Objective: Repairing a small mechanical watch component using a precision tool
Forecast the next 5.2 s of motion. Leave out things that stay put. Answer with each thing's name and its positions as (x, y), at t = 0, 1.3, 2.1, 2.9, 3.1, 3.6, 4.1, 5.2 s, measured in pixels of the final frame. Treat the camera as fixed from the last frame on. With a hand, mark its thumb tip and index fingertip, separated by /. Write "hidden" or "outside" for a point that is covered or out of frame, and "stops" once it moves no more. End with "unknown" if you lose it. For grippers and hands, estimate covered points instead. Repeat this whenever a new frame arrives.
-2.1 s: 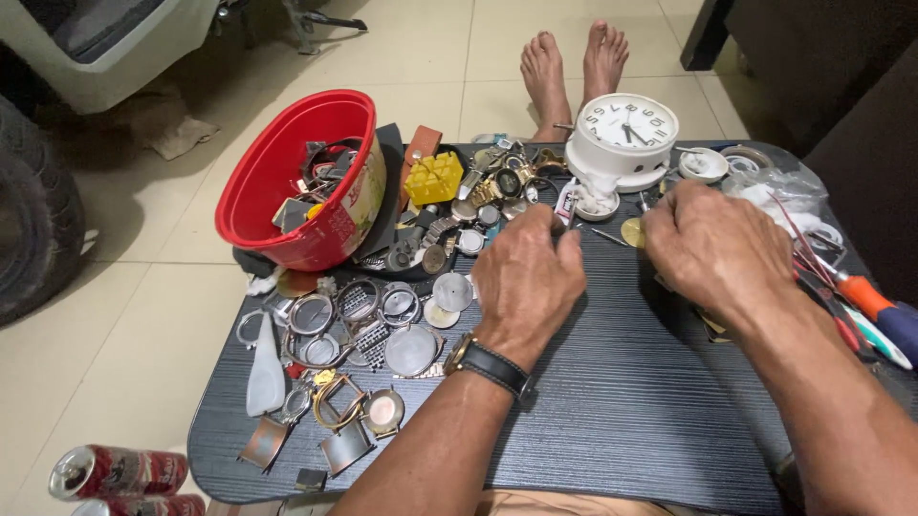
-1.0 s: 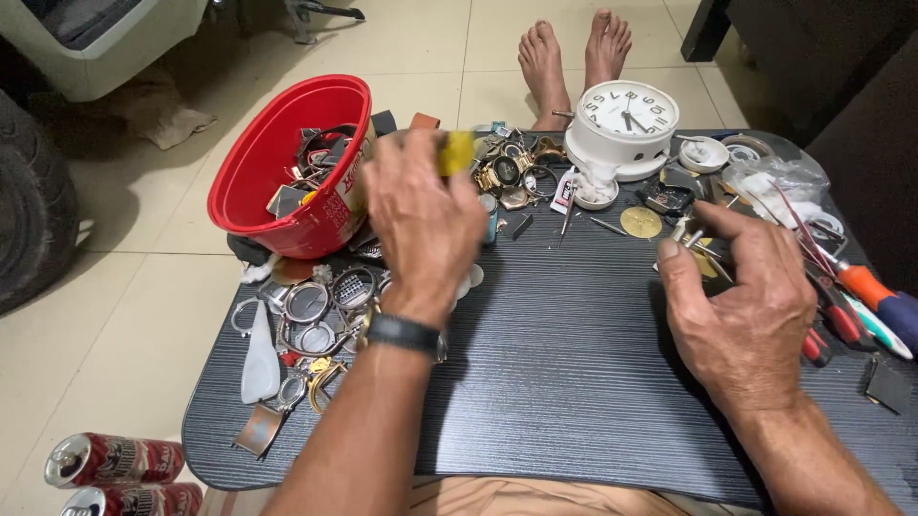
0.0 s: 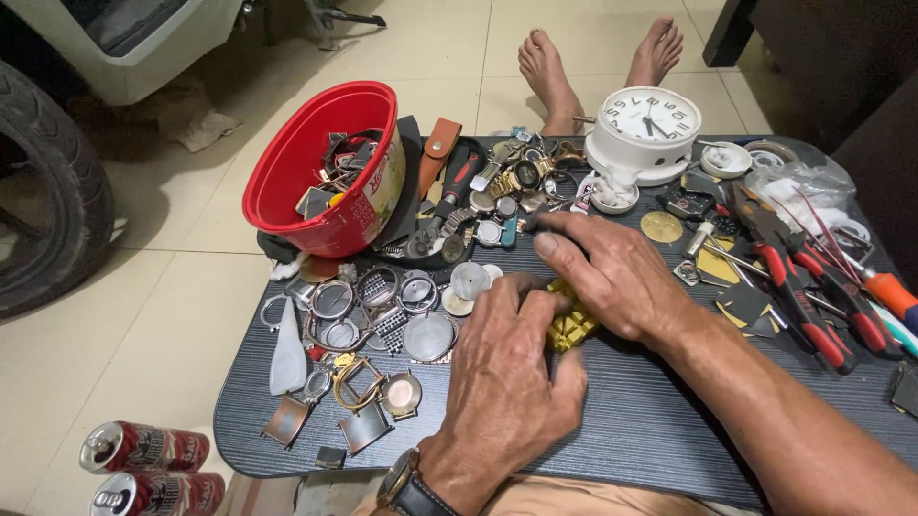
yellow slotted watch band holder block: (569, 318) (593, 271) (593, 276) (588, 277) (588, 276) (589, 277) (596, 297) (591, 285)
metal link watch band: (458, 219) (460, 216) (449, 212) (449, 170) (462, 174) (513, 245) (607, 261) (600, 249)
thin steel pin punch: hidden (596, 237) (599, 240) (601, 238) (603, 238) (609, 234) (621, 236) hidden
left hand: (569, 356)/(563, 309) (466, 234)/(436, 214) (457, 216)/(444, 213) (427, 148)/(411, 142) (437, 143)/(436, 143) (504, 229)/(501, 233) (606, 225)/(588, 285) (577, 247)/(578, 245)
right hand: (549, 243)/(545, 221) (578, 277)/(606, 227) (585, 265)/(609, 227) (591, 260)/(613, 225) (590, 263)/(613, 225) (602, 261)/(621, 220) (626, 275)/(632, 215) (630, 259)/(626, 239)

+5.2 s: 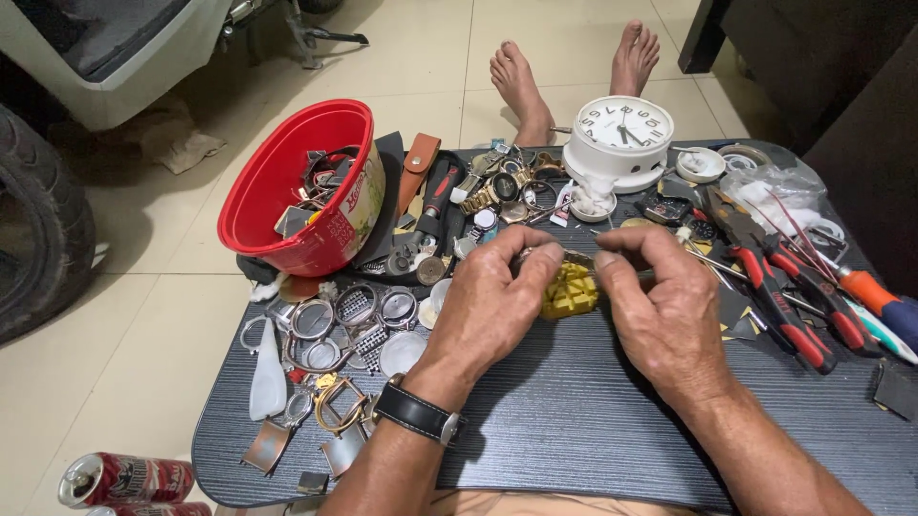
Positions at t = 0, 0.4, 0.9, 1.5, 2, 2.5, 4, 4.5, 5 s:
yellow slotted watch band holder block: (569, 291) (569, 291) (569, 299) (575, 305) (576, 305) (576, 308) (601, 302) (582, 301) (582, 301)
metal link watch band: (575, 257) (564, 261) (566, 272) (570, 272) (573, 283) (569, 291) (602, 292) (575, 293) (576, 293)
small watchmaker's hammer with white tip: (683, 236) (683, 236) (683, 236) (683, 236) (683, 236) (683, 236) (683, 236) (676, 240) (656, 217)
thin steel pin punch: hidden hidden (607, 281) (624, 281) (620, 295) hidden (592, 268) (512, 242) (517, 242)
left hand: (551, 255)/(555, 252) (546, 267)/(538, 262) (548, 275)/(542, 272) (546, 285)/(538, 279) (539, 284)/(538, 283) (530, 289)/(535, 294) (596, 279)/(599, 262) (528, 247)/(514, 246) (531, 250)/(522, 242)
right hand: (606, 265)/(601, 245) (588, 271)/(587, 250) (597, 290)/(591, 264) (608, 284)/(608, 262) (609, 305)/(609, 278) (613, 313)/(596, 292) (627, 306)/(610, 245) (699, 243)/(714, 236) (666, 226)/(681, 236)

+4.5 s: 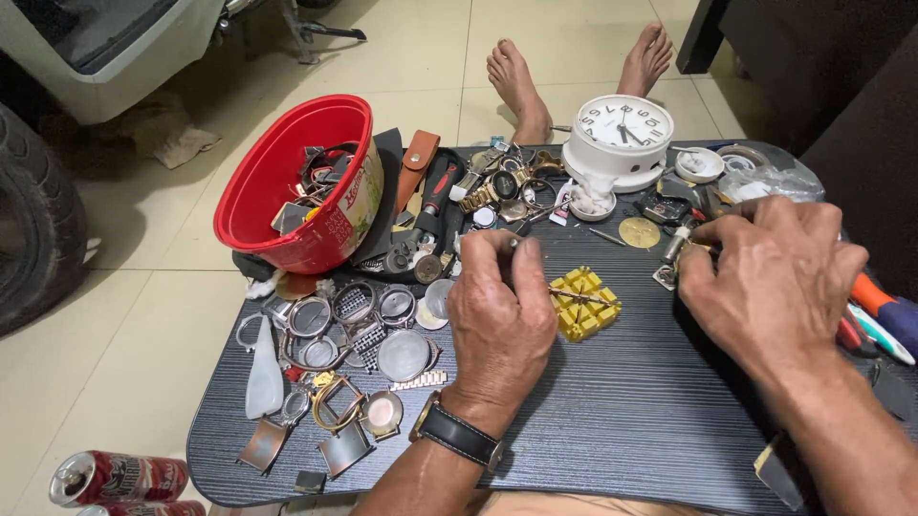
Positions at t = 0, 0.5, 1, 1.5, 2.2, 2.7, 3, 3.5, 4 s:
small watchmaker's hammer with white tip: (677, 244) (658, 220) (643, 173) (607, 245) (602, 249) (602, 249) (602, 249) (601, 252) (611, 257)
thin steel pin punch: (514, 244) (519, 244) (509, 242) (512, 253) (515, 256) (520, 257) (520, 256) (524, 258) (531, 255)
left hand: (529, 249)/(515, 248) (533, 252)/(524, 244) (522, 250)/(516, 245) (526, 263)/(513, 254) (530, 265)/(513, 257) (533, 269)/(519, 259) (533, 268)/(516, 258) (538, 270)/(525, 259) (541, 271)/(533, 266)
right hand: (699, 247)/(714, 240) (667, 230)/(681, 240) (658, 188)/(664, 185) (610, 282)/(629, 258) (609, 278)/(619, 264) (608, 277)/(620, 265) (608, 279)/(619, 264) (607, 281)/(618, 265) (626, 279)/(628, 260)

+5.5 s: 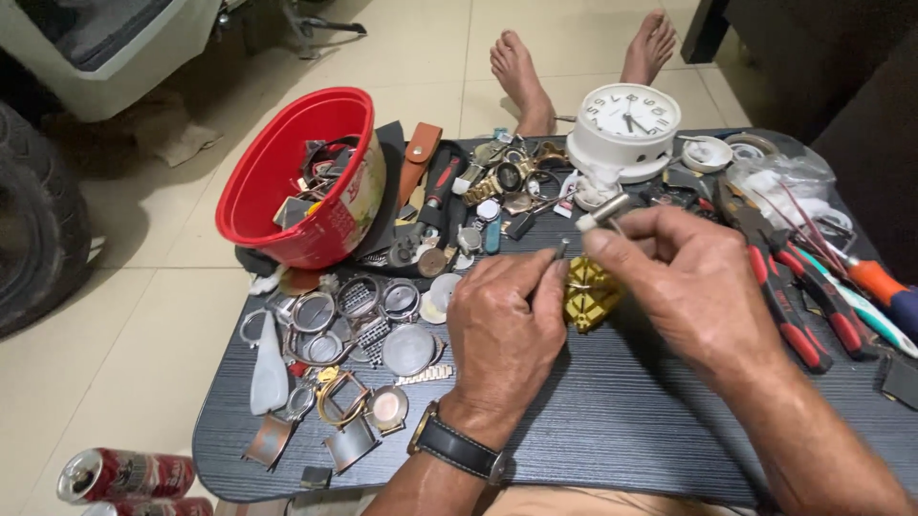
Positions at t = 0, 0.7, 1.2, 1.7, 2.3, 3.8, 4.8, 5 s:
metal link watch band: (585, 287) (560, 279) (558, 280) (555, 278) (581, 289) (552, 281) (573, 285) (577, 286)
small watchmaker's hammer with white tip: (604, 214) (581, 223) (573, 223) (569, 227) (560, 218) (554, 220) (544, 231) (566, 214)
left hand: (560, 270)/(561, 256) (534, 290)/(535, 244) (537, 290)/(538, 250) (535, 293)/(529, 242) (556, 277)/(553, 270) (530, 303)/(538, 251) (547, 280)/(548, 271) (547, 278)/(547, 267)
right hand: (597, 248)/(609, 241) (576, 252)/(583, 255) (574, 253)/(577, 251) (578, 254)/(572, 247) (596, 241)/(578, 228) (563, 246)/(571, 250) (556, 256)/(559, 255) (587, 236)/(576, 231)

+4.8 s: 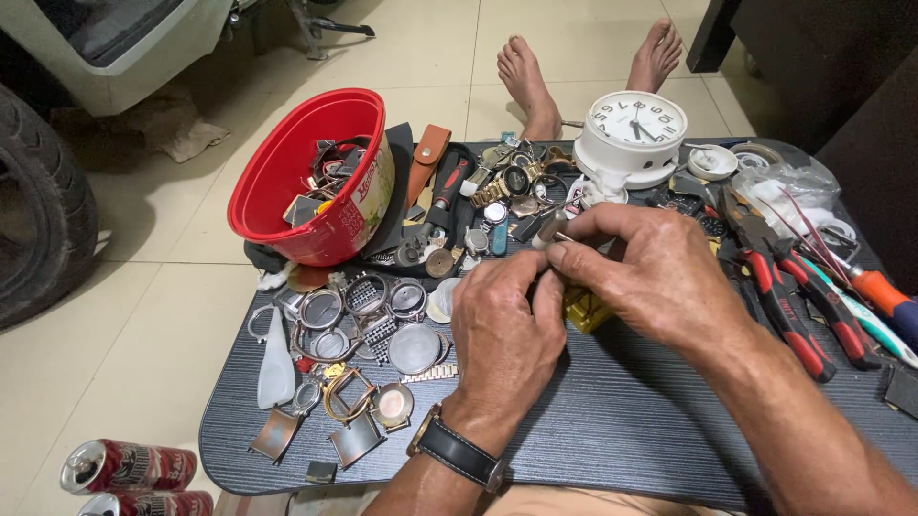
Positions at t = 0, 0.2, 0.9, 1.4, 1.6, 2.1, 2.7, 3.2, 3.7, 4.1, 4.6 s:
small watchmaker's hammer with white tip: (551, 231) (573, 214) (570, 209) (565, 223) (552, 244) (594, 218) (585, 221) (574, 225) (564, 234) (604, 210) (617, 249)
thin steel pin punch: hidden (557, 250) (551, 260) hidden hidden hidden hidden hidden hidden (556, 242) (525, 245)
left hand: (553, 279)/(554, 271) (554, 278)/(553, 267) (547, 282)/(546, 273) (544, 286)/(545, 282) (542, 289)/(550, 276) (542, 293)/(550, 271) (546, 293)/(554, 276) (545, 289)/(553, 276) (563, 278)/(566, 268) (556, 269)/(555, 260) (537, 263)/(529, 260)
right hand: (563, 256)/(566, 255) (594, 236)/(583, 231) (600, 227)/(588, 220) (556, 264)/(573, 248) (556, 265)/(561, 269) (596, 253)/(599, 261) (590, 254)/(594, 257) (583, 255)/(594, 254) (576, 260)/(583, 255) (632, 238)/(626, 235) (605, 283)/(634, 274)

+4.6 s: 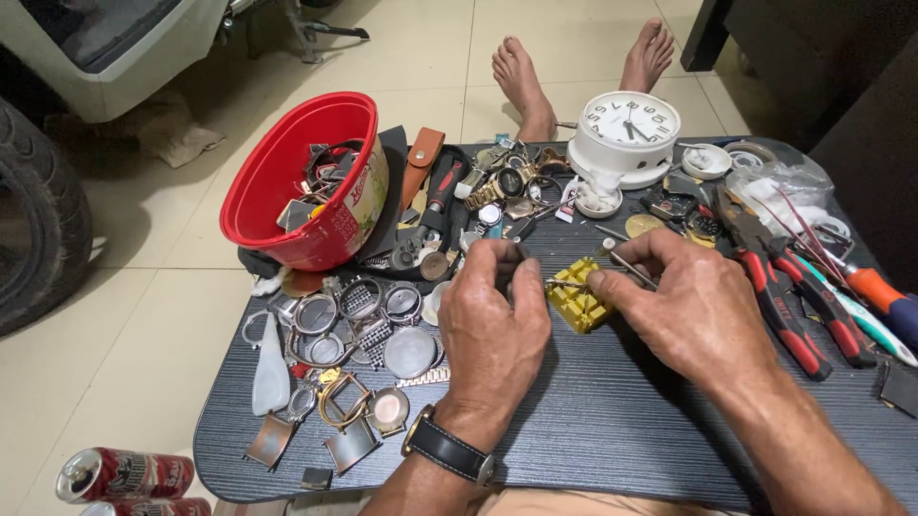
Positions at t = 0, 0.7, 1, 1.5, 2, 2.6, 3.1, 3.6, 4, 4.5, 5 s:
yellow slotted watch band holder block: (581, 295) (594, 294) (598, 294) (598, 294) (586, 293) (585, 294) (590, 294) (591, 293) (596, 299) stops
metal link watch band: (569, 284) (583, 286) (592, 286) (600, 288) (586, 289) stops
small watchmaker's hammer with white tip: (610, 249) (626, 250) (663, 239) (642, 257) (614, 252) (608, 265) (613, 267) (624, 268) stops
thin steel pin punch: (518, 247) (539, 250) (538, 248) (548, 269) (561, 268) (560, 272) (557, 273) (560, 272) (549, 269) (555, 272) (541, 262)
left hand: (529, 265)/(522, 262) (547, 270)/(538, 263) (548, 284)/(566, 263) (563, 292)/(560, 256) (609, 318)/(563, 252) (603, 318)/(553, 257) (603, 317)/(551, 257) (602, 316)/(551, 259) (559, 280)/(549, 259) (563, 287)/(552, 261) (552, 275)/(539, 249)
right hand: (598, 284)/(627, 274) (625, 280)/(633, 263) (664, 293)/(647, 286) (638, 296)/(632, 300) (619, 297)/(620, 296) (622, 290)/(636, 303) (632, 289)/(640, 303) (643, 293)/(647, 303) (634, 294)/(636, 308) (638, 292)/(641, 309) (633, 285)/(635, 309)

